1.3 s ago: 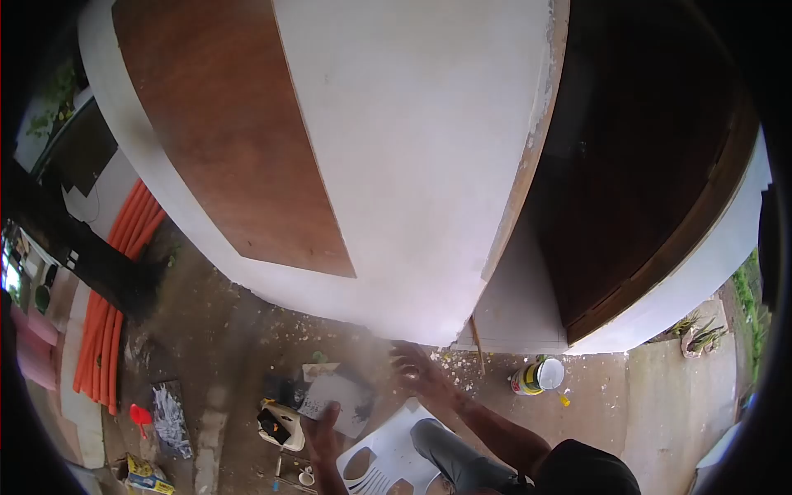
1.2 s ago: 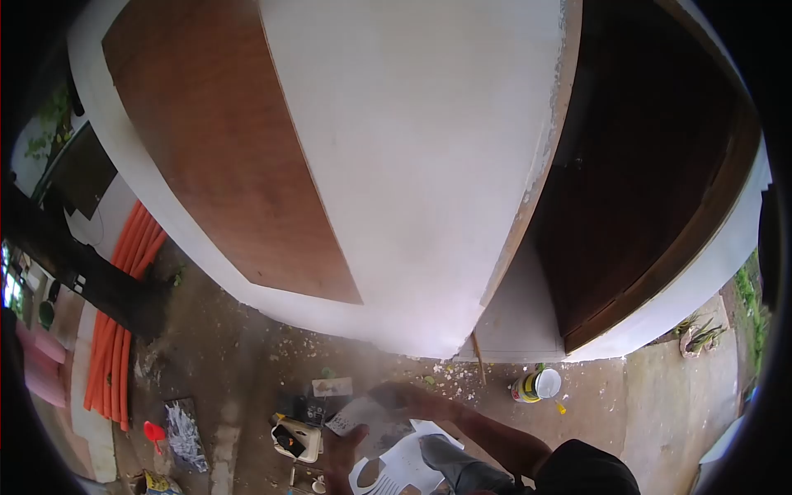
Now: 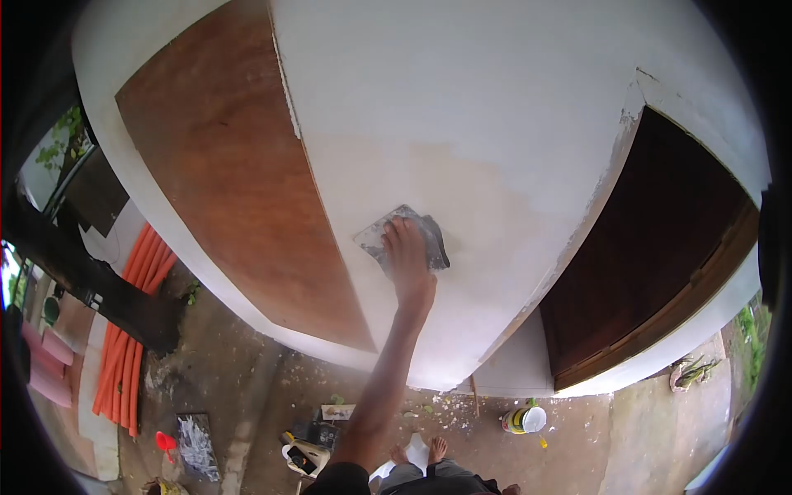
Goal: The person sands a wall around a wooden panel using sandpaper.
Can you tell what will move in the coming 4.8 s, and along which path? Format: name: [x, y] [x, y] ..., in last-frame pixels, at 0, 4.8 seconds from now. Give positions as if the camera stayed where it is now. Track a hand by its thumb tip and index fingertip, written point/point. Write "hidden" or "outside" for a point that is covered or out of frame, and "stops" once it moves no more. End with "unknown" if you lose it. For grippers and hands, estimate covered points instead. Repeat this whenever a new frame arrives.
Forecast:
gray folded sandpaper: [401, 243] [421, 233]
left hand: [416, 261]/[405, 218] [440, 240]/[424, 193]

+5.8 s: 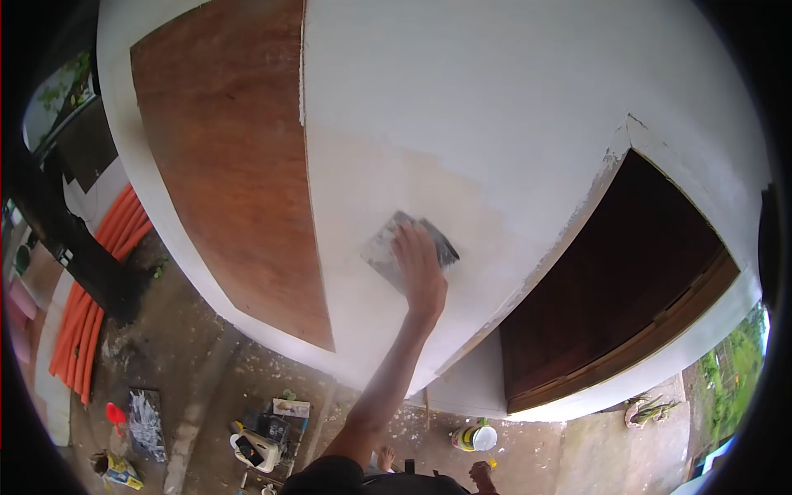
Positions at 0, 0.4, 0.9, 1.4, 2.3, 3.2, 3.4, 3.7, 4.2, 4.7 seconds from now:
gray folded sandpaper: [410, 251] [405, 265] [352, 198] [326, 209] [300, 244] [325, 274] [357, 274] [326, 263] [353, 256] [355, 270]
left hand: [423, 261]/[411, 220] [417, 263]/[403, 220] [372, 224]/[344, 181] [345, 230]/[321, 181] [321, 260]/[297, 229] [344, 286]/[317, 260] [366, 294]/[350, 260] [342, 283]/[318, 250] [371, 277]/[343, 244] [374, 280]/[346, 247]

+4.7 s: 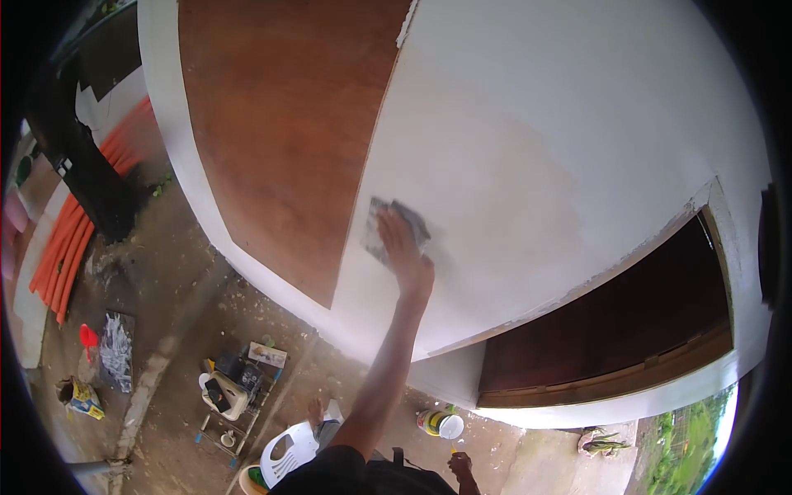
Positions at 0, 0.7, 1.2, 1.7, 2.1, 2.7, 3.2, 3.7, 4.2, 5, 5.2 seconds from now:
gray folded sandpaper: [396, 233] [406, 210] [399, 222] [403, 236] [431, 263] [360, 332] [418, 380] [433, 369] [432, 288] [438, 345] [412, 366]
left hand: [413, 248]/[393, 204] [423, 236]/[396, 192] [417, 247]/[394, 204] [420, 251]/[406, 209] [444, 279]/[435, 237] [368, 339]/[367, 310] [414, 360]/[411, 362] [445, 350]/[452, 318] [413, 108]/[412, 95] [420, 256]/[430, 224] [436, 321]/[438, 295]
right hand: [450, 456]/[450, 455] [453, 469]/[454, 467] [456, 461]/[457, 459] [453, 459]/[454, 457] [447, 456]/[448, 455] [438, 435]/[439, 432] [438, 382]/[429, 373] [448, 377]/[444, 366] [419, 299]/[435, 270] [439, 358]/[439, 338] [414, 387]/[427, 340]

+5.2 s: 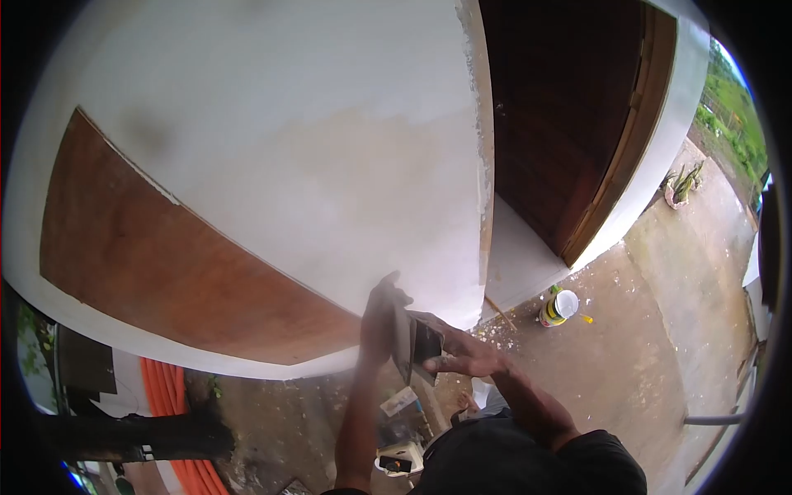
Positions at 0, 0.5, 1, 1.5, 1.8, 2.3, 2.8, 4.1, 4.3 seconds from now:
gray folded sandpaper: [416, 343] [400, 301] [417, 224] [439, 198] [415, 202] [363, 182] [403, 206] [390, 185] [412, 205]
left hand: [396, 299]/[390, 274] [307, 266]/[297, 232] [236, 231]/[215, 208] stops
right hand: [421, 360]/[408, 315] [389, 307]/[403, 262] [411, 235]/[411, 205] [416, 222]/[419, 187] [405, 223]/[402, 186] [377, 210]/[368, 170] [399, 229]/[392, 195] [390, 228]/[380, 200] [394, 223]/[387, 196]

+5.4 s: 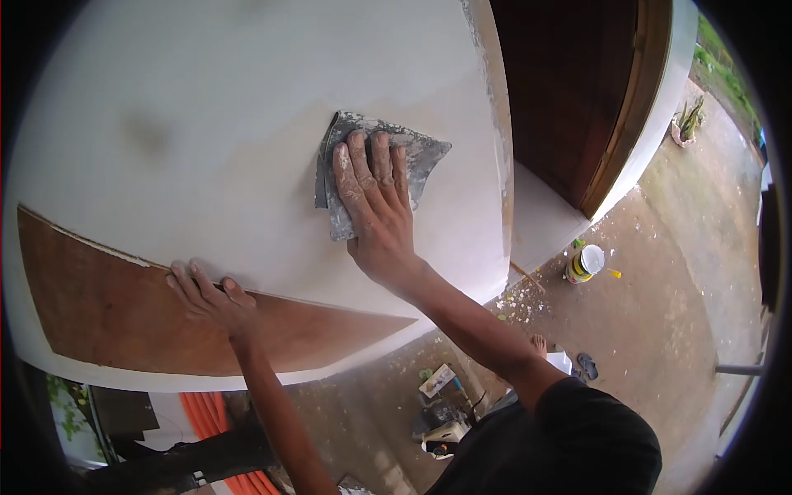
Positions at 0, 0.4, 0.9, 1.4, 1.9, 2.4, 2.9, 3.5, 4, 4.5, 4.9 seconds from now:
gray folded sandpaper: [375, 168] [359, 211] [479, 222] [499, 211] [484, 162] [475, 198] [505, 206] [475, 163] [441, 209] [495, 242] [494, 222]
left hand: [225, 278]/[191, 260] [226, 280]/[192, 260] [227, 280]/[191, 261] [228, 279]/[192, 262] [231, 280]/[192, 260] [235, 280]/[193, 261] [233, 282]/[192, 263] [241, 281]/[197, 261] stops
right hand: [371, 214]/[355, 167] [364, 240]/[338, 200] [447, 239]/[463, 207] [474, 233]/[497, 195] [469, 205]/[491, 156] [458, 223]/[469, 181] [481, 229]/[502, 189] [463, 203]/[480, 155] [439, 240]/[449, 200] [476, 253]/[495, 222] [476, 251]/[493, 213]

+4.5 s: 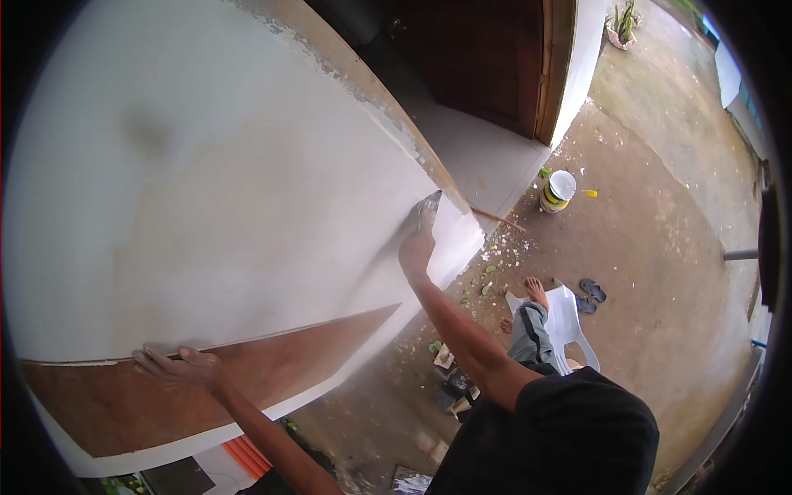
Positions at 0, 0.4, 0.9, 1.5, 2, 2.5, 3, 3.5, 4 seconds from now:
gray folded sandpaper: [424, 215] [414, 196] [429, 197] [393, 186] [443, 184] [401, 175] [434, 181] [438, 188] [377, 196]
right hand: [409, 232]/[417, 194] [405, 232]/[407, 188] [416, 228]/[415, 188] [394, 221]/[391, 170] [425, 215]/[432, 173] [399, 216]/[401, 167] [427, 208]/[427, 170] [420, 218]/[431, 178] [376, 244]/[362, 198]

